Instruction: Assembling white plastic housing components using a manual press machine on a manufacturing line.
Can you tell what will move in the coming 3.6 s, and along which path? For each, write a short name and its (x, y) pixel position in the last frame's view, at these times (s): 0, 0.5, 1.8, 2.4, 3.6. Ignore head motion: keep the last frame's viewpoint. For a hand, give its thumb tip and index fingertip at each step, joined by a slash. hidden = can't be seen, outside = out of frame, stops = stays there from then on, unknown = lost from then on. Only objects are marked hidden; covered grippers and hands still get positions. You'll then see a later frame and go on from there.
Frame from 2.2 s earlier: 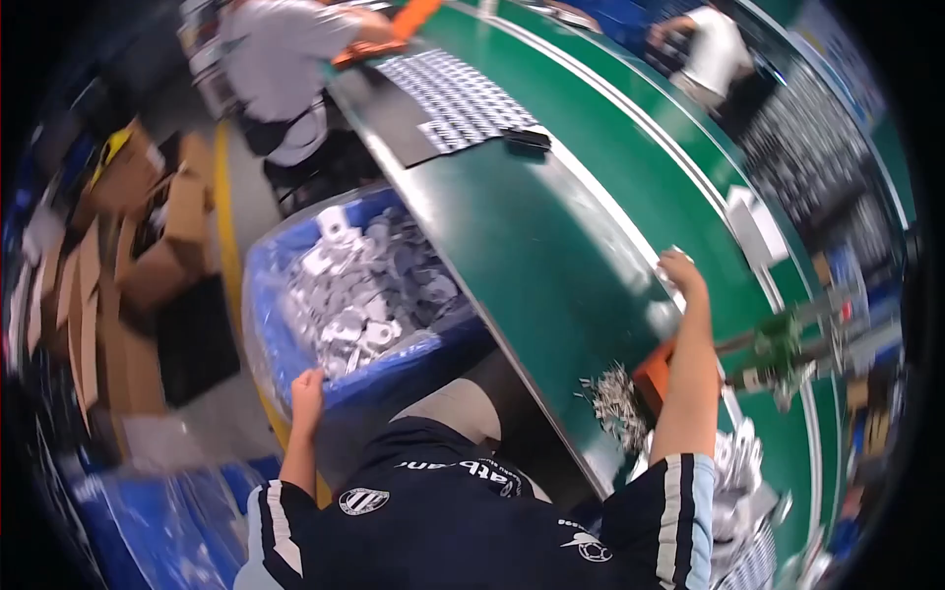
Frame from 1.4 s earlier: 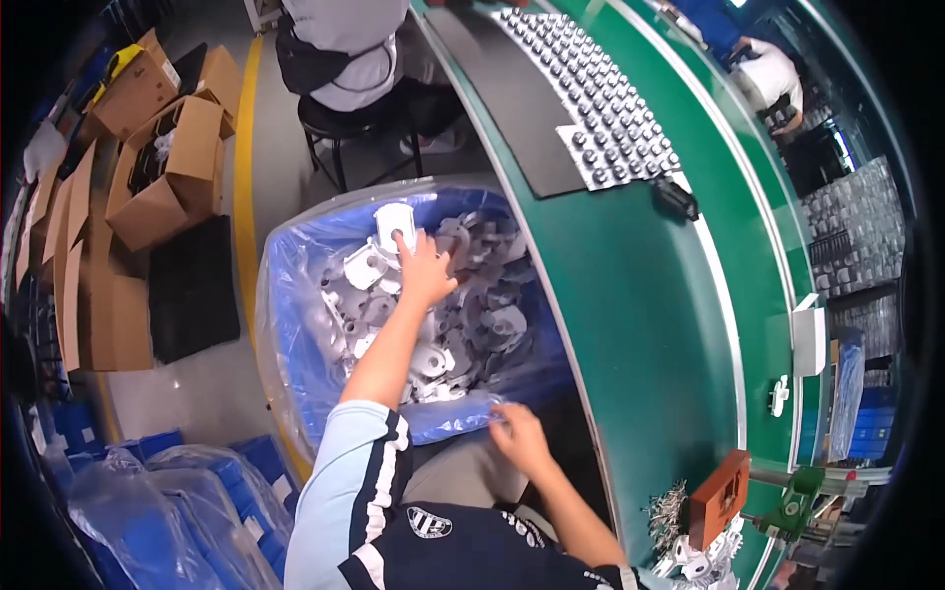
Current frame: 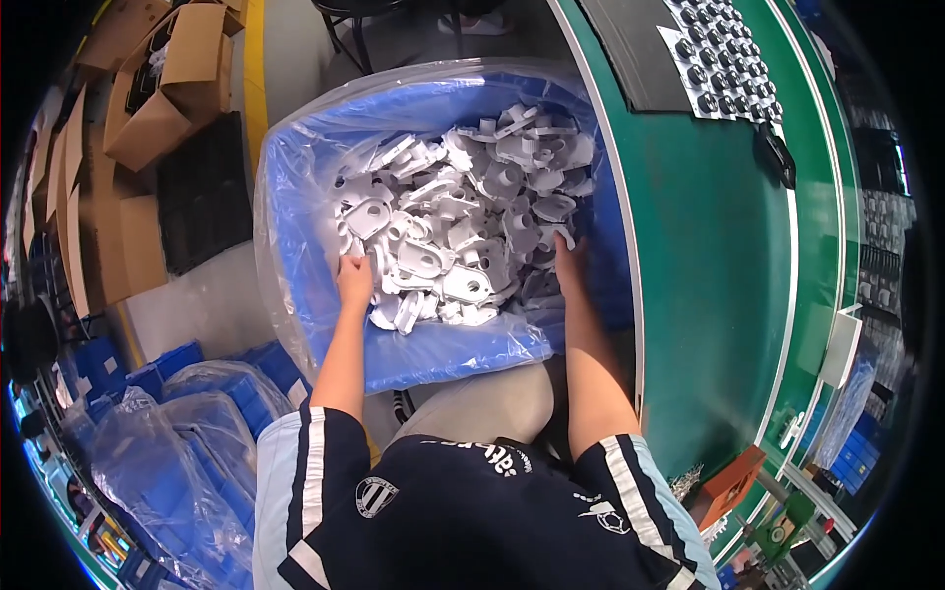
bunch of white plastic housings: (458, 258) (474, 269) (466, 254) stops
left hand: (365, 255)/(351, 255) (405, 260)/(379, 263) (390, 266)/(382, 276) (389, 276)/(402, 289) (402, 266)/(397, 277)
right hand: (556, 231)/(579, 232) (579, 248)/(578, 242) (561, 233)/(564, 234) (552, 240)/(539, 250) (541, 219)/(524, 222)

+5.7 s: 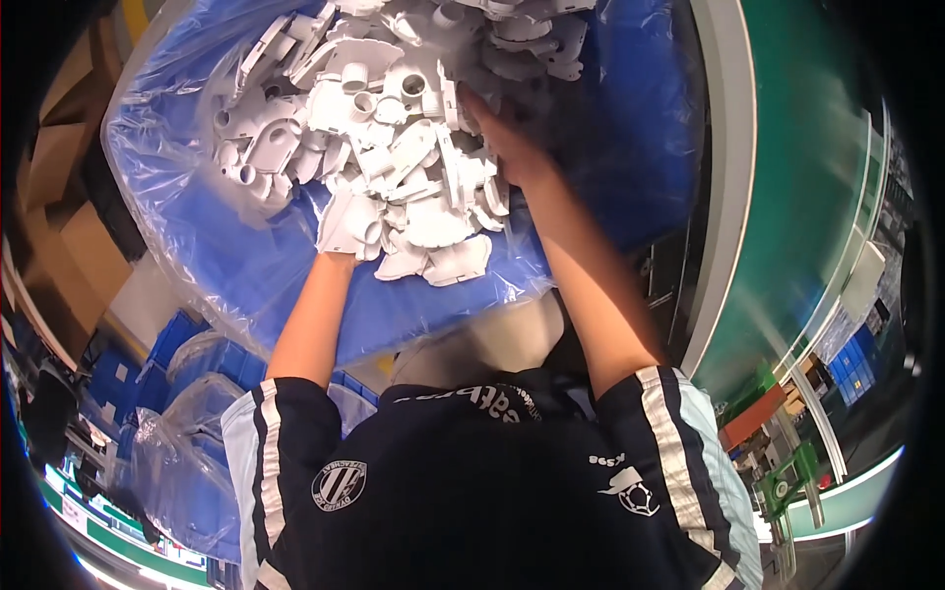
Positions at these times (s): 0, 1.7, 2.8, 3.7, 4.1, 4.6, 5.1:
bunch of white plastic housings: (413, 170) (422, 152) (801, 266) (791, 306) (809, 301) stops
bunch of white plastic housings: hidden hidden hidden hidden hidden (445, 117) (418, 126)
left hand: (371, 186)/(388, 159) (367, 194)/(368, 153) (842, 417)/(875, 388) (826, 454)/(864, 426) (302, 194)/(267, 181) (441, 165)/(389, 120) (325, 166)/(296, 168)
right hand: (461, 88)/(476, 87) (414, 133)/(415, 95) (849, 413)/(855, 376) (826, 460)/(840, 449) (541, 451)/(556, 438) (566, 79)/(599, 83) (523, 89)/(554, 75)

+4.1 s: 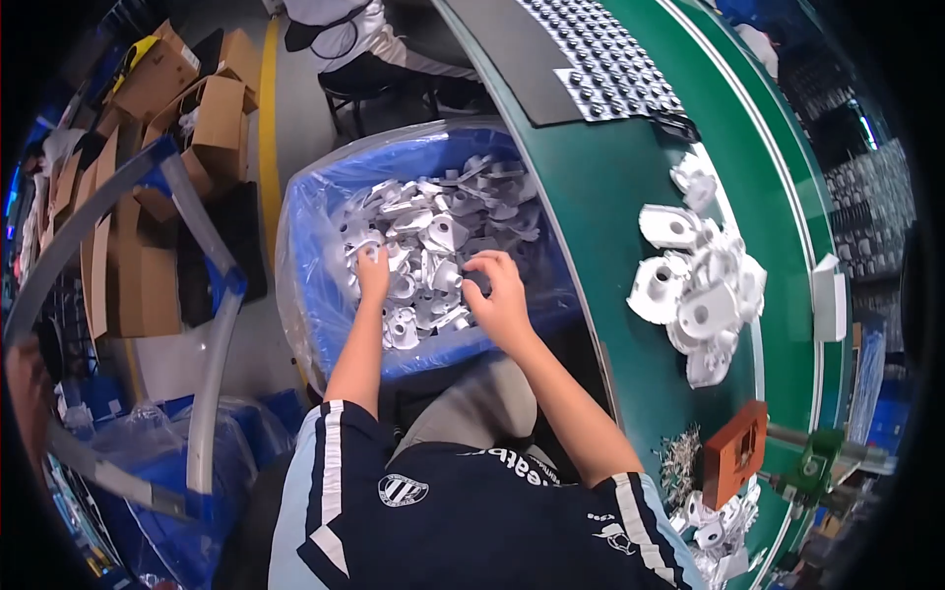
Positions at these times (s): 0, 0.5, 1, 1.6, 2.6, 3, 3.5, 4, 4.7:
bunch of white plastic housings: hidden (456, 245) (442, 260) (440, 260) (446, 266) (445, 255) (441, 259) (426, 263) (422, 250)
left hand: (387, 244)/(370, 240) (451, 266)/(428, 246) (386, 280)/(366, 281) (384, 270)/(380, 277) (400, 265)/(401, 283) (403, 260)/(406, 275) (406, 260)/(413, 278) (397, 249)/(414, 263) (404, 248)/(418, 251)
right hand: (474, 281)/(477, 266) (512, 220)/(537, 227) (498, 239)/(515, 231) (492, 238)/(509, 238) (506, 246)/(505, 261) (488, 236)/(497, 250) (490, 238)/(494, 255) (464, 248)/(465, 259) (446, 236)/(455, 248)

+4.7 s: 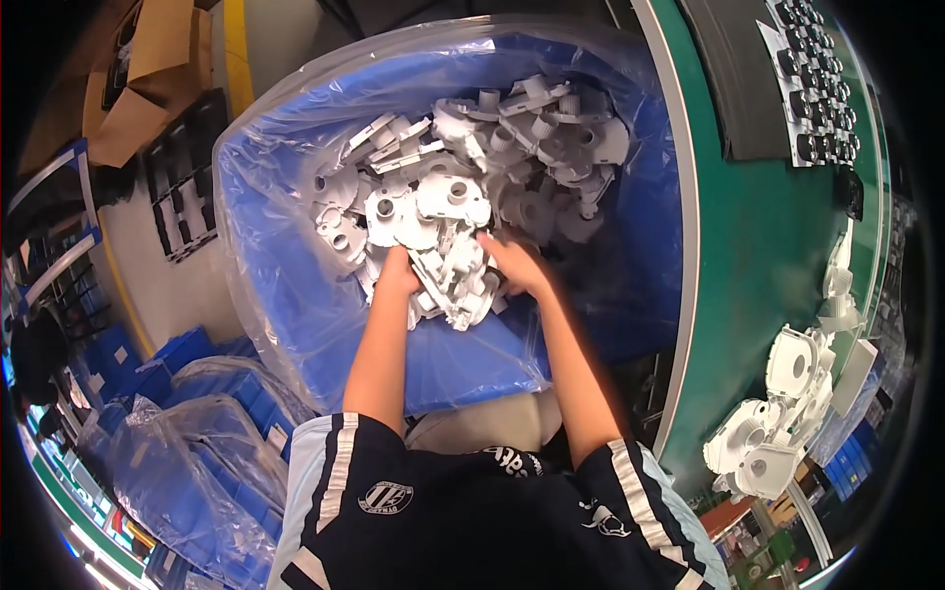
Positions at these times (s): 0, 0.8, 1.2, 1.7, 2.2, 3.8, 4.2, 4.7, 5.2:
bunch of white plastic housings: (443, 239) (462, 229) (471, 224) (469, 229) (477, 234) (483, 240) (493, 231) (524, 234) (831, 247)
left hand: (415, 222)/(437, 224) (413, 220)/(445, 226) (434, 218)/(459, 223) (415, 222)/(437, 225) (409, 223)/(432, 231) (441, 272)/(459, 278) (448, 257)/(479, 251) (411, 484)/(405, 363) unknown
right hand: (483, 232)/(493, 236) (506, 198)/(522, 192) (580, 113)/(615, 104) (553, 115)/(592, 119) (551, 143)/(589, 125) (520, 247)/(501, 244) (483, 230)/(467, 230) (532, 463)/(448, 418) unknown

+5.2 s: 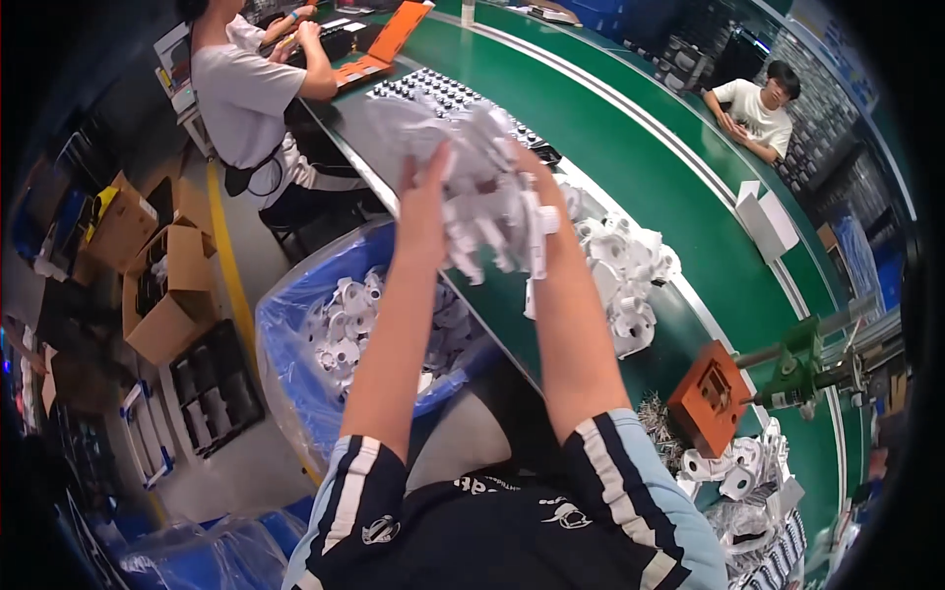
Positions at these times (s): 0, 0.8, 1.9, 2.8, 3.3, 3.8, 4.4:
bunch of white plastic housings: (475, 184) (568, 236) (569, 218) stops
bunch of white plastic housings: hidden hidden (397, 337) (372, 343) (392, 339) (391, 338) (397, 341)
left hand: (446, 147)/(427, 146) (556, 238)/(513, 220) (340, 321)/(339, 322) (317, 338)/(303, 348) (327, 324)/(305, 325) (326, 322)/(306, 328) (343, 332)/(327, 338)
right hand: (506, 137)/(481, 133) (615, 196)/(626, 174) (499, 357)/(489, 331) (427, 311)/(447, 325) (448, 320)/(467, 335) (454, 305)/(462, 319) (453, 320)/(468, 334)

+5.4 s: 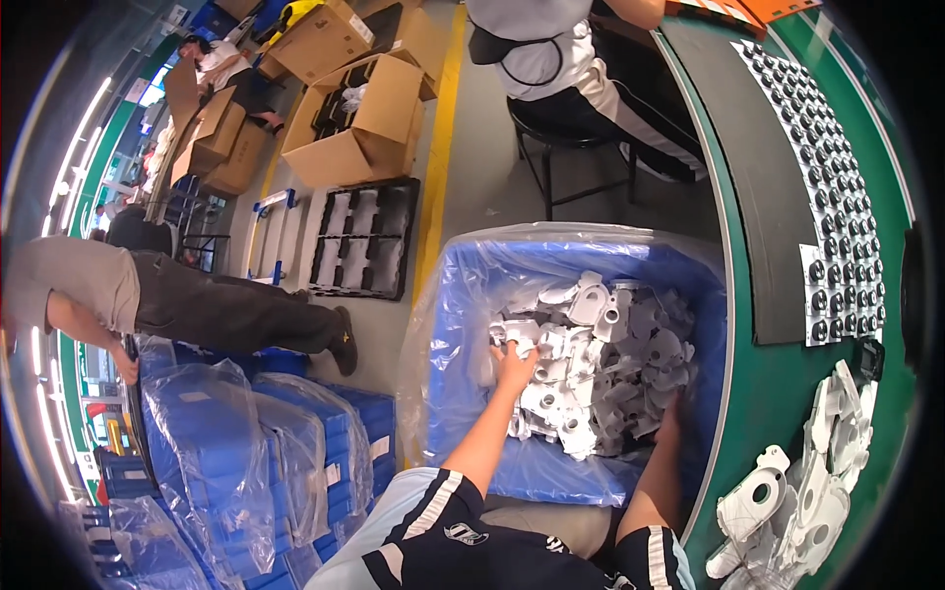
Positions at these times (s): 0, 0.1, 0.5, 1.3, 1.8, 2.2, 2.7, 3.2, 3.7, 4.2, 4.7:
bunch of white plastic housings: (583, 383) (572, 382) (585, 376) (585, 389) (585, 393) (591, 405) (577, 399) (574, 399) (578, 395) (569, 394) (582, 401)
left hand: (531, 349)/(507, 338) (528, 352)/(504, 340) (530, 342)/(511, 339) (549, 367)/(533, 371) (556, 378)/(544, 372) (551, 385)/(526, 393) (545, 387)/(525, 400) (552, 389)/(546, 399) (563, 380)/(555, 387) (546, 390)/(551, 392) (559, 391)/(558, 407)
right hand: (673, 390)/(662, 401) (671, 387)/(659, 399) (669, 378)/(651, 392) (670, 387)/(667, 398) (668, 380)/(651, 389) (652, 389)/(637, 393) (630, 408)/(621, 412) (616, 432)/(607, 433) (621, 429)/(611, 429) (601, 409)/(591, 407) (610, 405)/(600, 401)

